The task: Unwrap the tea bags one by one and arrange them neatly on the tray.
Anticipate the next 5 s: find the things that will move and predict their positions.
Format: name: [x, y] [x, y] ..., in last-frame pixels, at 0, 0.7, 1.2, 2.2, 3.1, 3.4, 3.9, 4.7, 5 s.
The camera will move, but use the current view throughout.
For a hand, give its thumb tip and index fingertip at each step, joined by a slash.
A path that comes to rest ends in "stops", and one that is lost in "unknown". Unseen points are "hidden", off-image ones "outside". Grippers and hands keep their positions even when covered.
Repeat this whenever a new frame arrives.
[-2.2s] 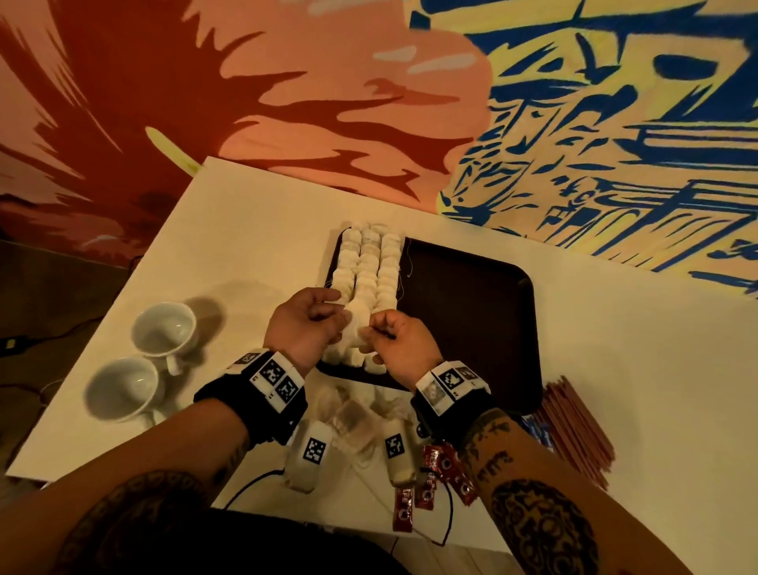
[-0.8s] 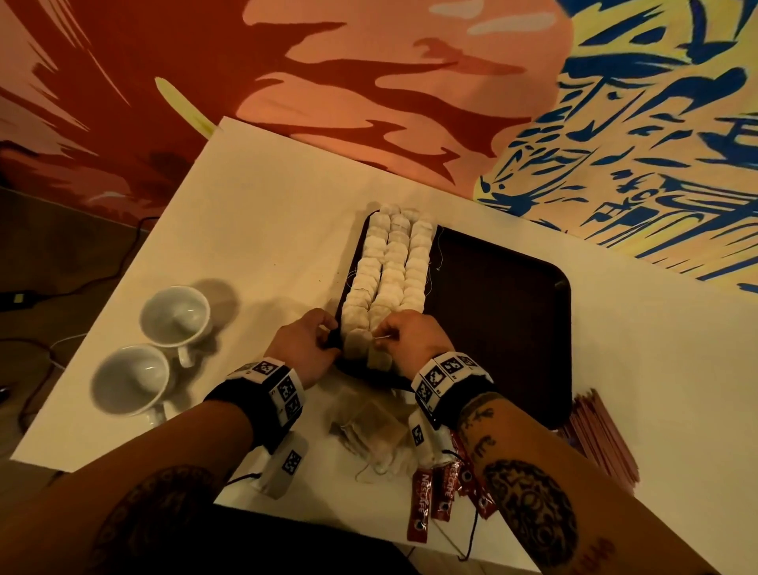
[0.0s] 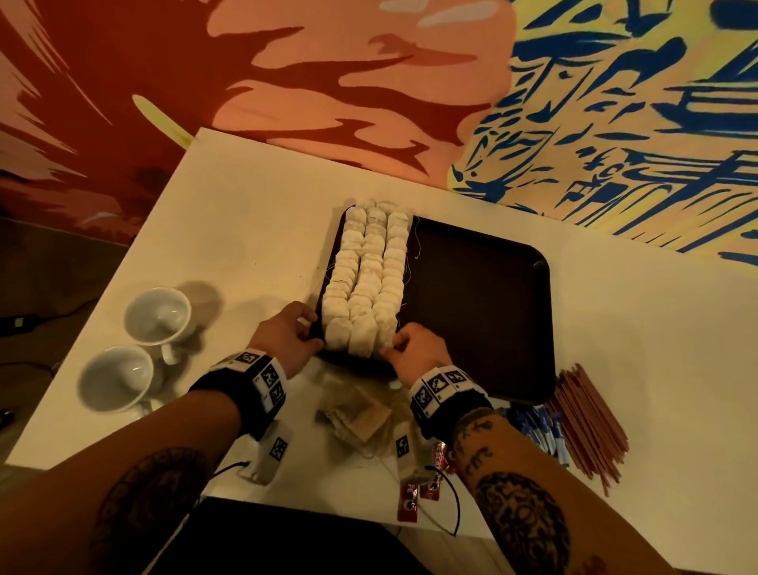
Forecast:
pile of loose tea bags: [358, 416] [383, 420] [354, 408] [382, 395] stops
small bunch of tea bags: hidden [357, 407] [332, 385] [268, 338] [342, 291] [367, 281] [401, 244] [418, 246] [419, 253]
white tea bag: hidden hidden hidden hidden hidden hidden [456, 246] [482, 242] [482, 256]
left hand: [322, 340]/[315, 320] [370, 435]/[354, 382] [323, 388]/[332, 375] [277, 319]/[286, 316] [346, 272]/[359, 270] [369, 264]/[382, 261] [453, 261]/[461, 249] [479, 251]/[453, 235] [465, 258]/[450, 244]
right hand: [385, 346]/[395, 342] [407, 367]/[415, 369] [373, 393]/[375, 389] [291, 356]/[308, 352] [378, 298]/[368, 288] [389, 291]/[397, 284] [447, 249]/[454, 247] [482, 250]/[506, 227] [492, 239]/[492, 256]

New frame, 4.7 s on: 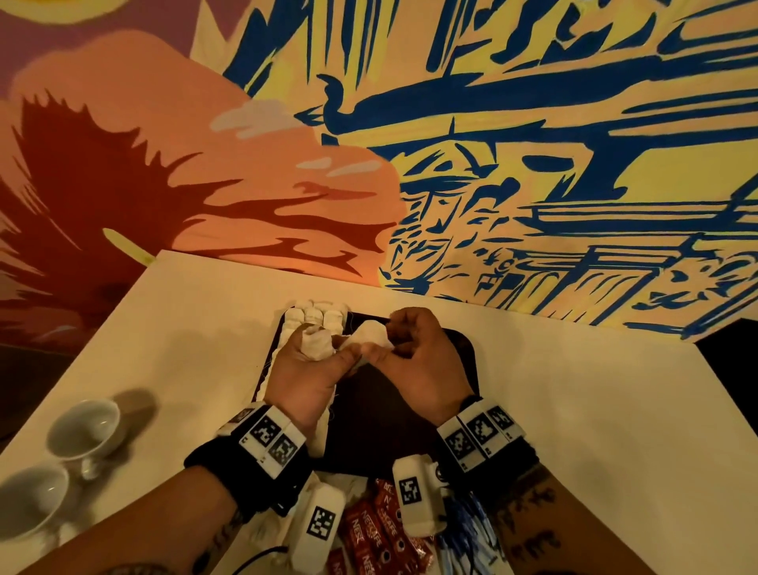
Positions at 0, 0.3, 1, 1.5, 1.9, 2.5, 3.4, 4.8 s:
small bunch of tea bags: [316, 344] [321, 349] [325, 355] [314, 345] [304, 344] [307, 346] [312, 368] [316, 361]
white tea bag: [368, 337] [372, 347] [371, 353] [363, 333] [355, 335] [361, 347] [378, 346] [349, 362]
left hand: [364, 344]/[350, 331] [357, 350]/[351, 339] [359, 363]/[348, 357] [347, 343]/[350, 331] [345, 345]/[346, 332] [346, 342]/[344, 329] [361, 384]/[326, 380] [351, 366]/[333, 364]
right hand: [366, 343]/[385, 323] [374, 334]/[378, 347] [380, 341]/[373, 332] [358, 363]/[366, 343] [340, 374]/[346, 350] [336, 384]/[341, 362] [368, 375]/[361, 365] [345, 356]/[341, 351]

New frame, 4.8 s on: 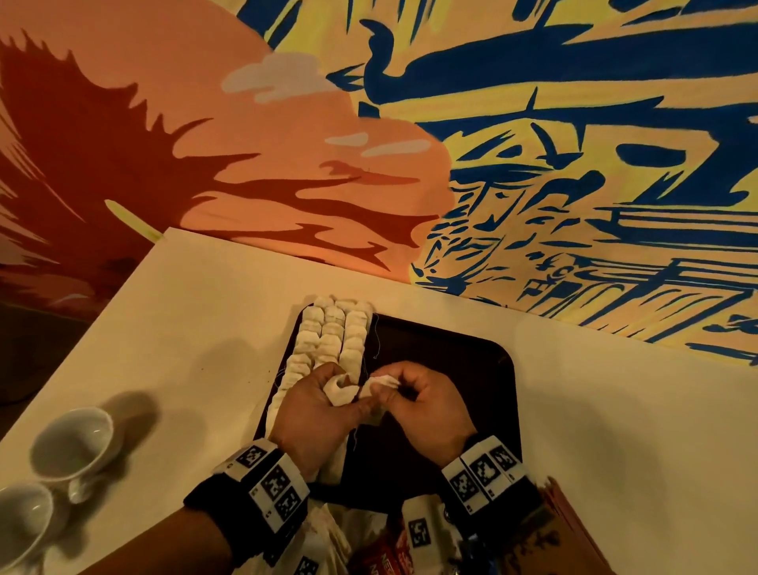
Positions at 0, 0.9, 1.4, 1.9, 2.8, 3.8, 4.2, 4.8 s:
small bunch of tea bags: [339, 390] [280, 376] [305, 383] [352, 403] [373, 444] [323, 397] [299, 382] [292, 371]
white tea bag: [378, 391] [377, 321] [381, 325] [381, 325] [381, 325] [381, 325] [381, 325] hidden
white tea bag: hidden hidden hidden hidden [396, 393] [404, 408] [378, 361] [382, 328]
left hand: [380, 399]/[359, 395] [306, 367]/[300, 375] [317, 368]/[325, 364] [344, 353]/[372, 361] [401, 394]/[407, 392] [350, 387]/[342, 398] [313, 373]/[319, 379] [308, 362]/[314, 365]
right hand: [374, 385]/[369, 379] [377, 314]/[381, 313] [392, 304]/[396, 289] [362, 396]/[368, 373] [410, 384]/[405, 384] [409, 394]/[399, 396] [378, 347]/[377, 347] [381, 317]/[386, 309]

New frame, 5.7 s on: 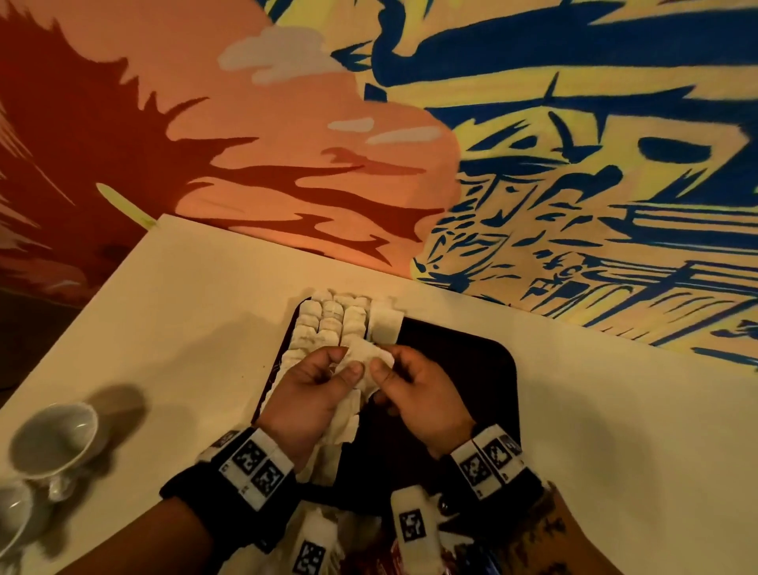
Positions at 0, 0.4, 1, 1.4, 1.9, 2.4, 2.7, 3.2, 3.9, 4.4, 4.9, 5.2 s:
pile of loose tea bags: [349, 530] [349, 530] [349, 530] [349, 530] [349, 530] [349, 530] [349, 530] [349, 530] [349, 530] [349, 530] [349, 530] [309, 552]
small bunch of tea bags: [347, 397] [326, 400] [296, 404] hidden hidden hidden hidden hidden hidden hidden hidden hidden
white tea bag: [365, 360] [408, 392] [403, 450] [384, 364] [380, 336] [379, 332] [379, 332] [379, 332] hidden hidden hidden hidden
white tea bag: hidden hidden hidden [300, 381] [305, 360] [315, 354] [329, 367] [395, 382] [379, 353] [378, 346] stops
left hand: [360, 368]/[366, 361] [407, 396]/[403, 396] [296, 390]/[319, 372] [295, 384]/[295, 361] [295, 362]/[288, 353] [310, 360]/[304, 358] [332, 380]/[322, 377] [284, 384]/[282, 377] [267, 420]/[267, 397] [261, 420]/[265, 396] [232, 468]/[232, 457] outside/[303, 529]
right hand: [369, 360]/[365, 355] [400, 388]/[401, 383] [402, 442]/[399, 439] [383, 354]/[388, 348] [378, 330]/[389, 322] [361, 302]/[371, 298] [330, 367]/[333, 360] [398, 376]/[398, 375] [382, 344]/[385, 341] [380, 339]/[387, 331] [376, 491]/[374, 478] [380, 514]/[376, 494]

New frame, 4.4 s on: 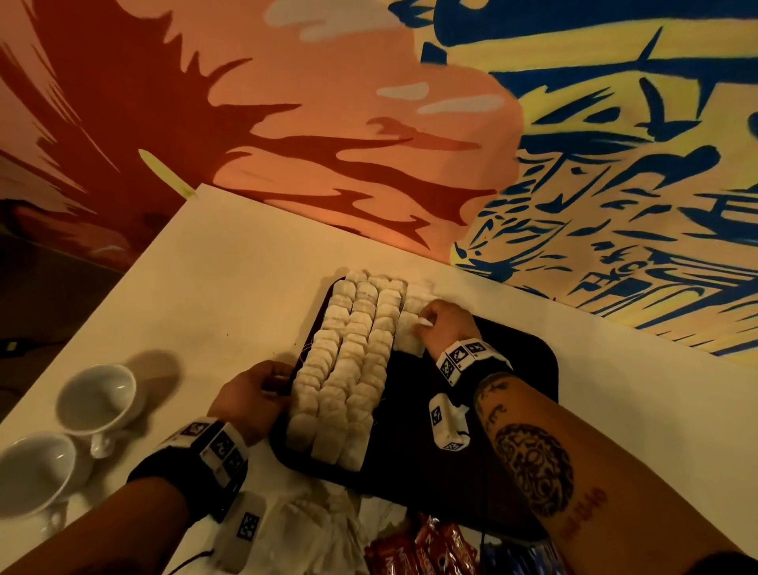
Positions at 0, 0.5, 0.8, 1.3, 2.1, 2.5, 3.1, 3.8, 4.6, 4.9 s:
pile of loose tea bags: [317, 529] [317, 529] [334, 529] [355, 511] [363, 483] [354, 497] [357, 514] stops
small bunch of tea bags: hidden hidden hidden [251, 516] [228, 515] [243, 476] [243, 531] [327, 462] [295, 363] [311, 360]
white tea bag: hidden hidden hidden hidden hidden hidden outside [375, 474] [408, 365] [408, 344]
left hand: [290, 399]/[295, 375] [261, 444]/[261, 433] outside/[328, 511] [239, 519]/[255, 520] [243, 487]/[220, 500] [250, 490]/[241, 451] [250, 507]/[265, 486] [358, 463]/[360, 463] [292, 355]/[295, 339] [317, 354]/[314, 334]
right hand: [414, 326]/[421, 318] [403, 481]/[402, 468] [405, 505]/[402, 484] [344, 563]/[363, 525] [317, 560]/[359, 534] outside outside/[298, 530] [376, 454]/[384, 458] [412, 352]/[415, 353] [412, 339]/[418, 332]

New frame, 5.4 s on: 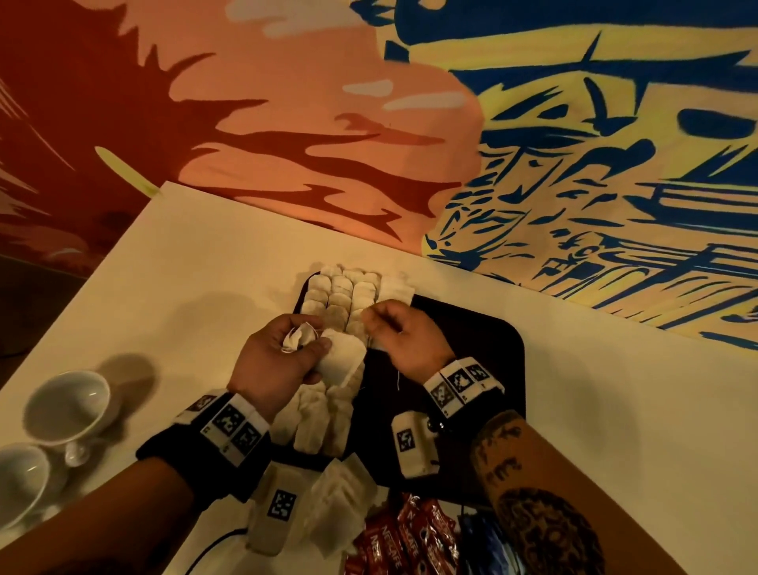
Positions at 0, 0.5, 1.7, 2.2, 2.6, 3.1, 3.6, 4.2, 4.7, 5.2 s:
small bunch of tea bags: [302, 339] [357, 353] [275, 345] [303, 348] [324, 357] [327, 365] [283, 373] hidden hidden hidden
white tea bag: [340, 357] [403, 362] [384, 374] [385, 343] [385, 343] [386, 343] [387, 343] hidden hidden hidden
white tea bag: hidden hidden hidden hidden [340, 346] [383, 359] [384, 395] [383, 354] stops
white tea bag: hidden hidden hidden hidden hidden hidden hidden [307, 358] [353, 361] [404, 393]
left hand: [325, 340]/[322, 328] [387, 355]/[382, 347] [288, 336]/[291, 328] [310, 335]/[311, 331] [346, 340]/[344, 332] [360, 370]/[354, 361] [292, 358]/[295, 356] [320, 355]/[312, 340] [368, 381]/[353, 345] [278, 368]/[275, 358]
right hand: [359, 316]/[362, 319] [392, 349]/[395, 343] [384, 365]/[389, 364] [383, 336]/[395, 324] [357, 337]/[358, 326] [387, 346]/[387, 347] [380, 385]/[383, 379] [380, 345]/[389, 335] [360, 350]/[358, 351] [402, 379]/[399, 378]

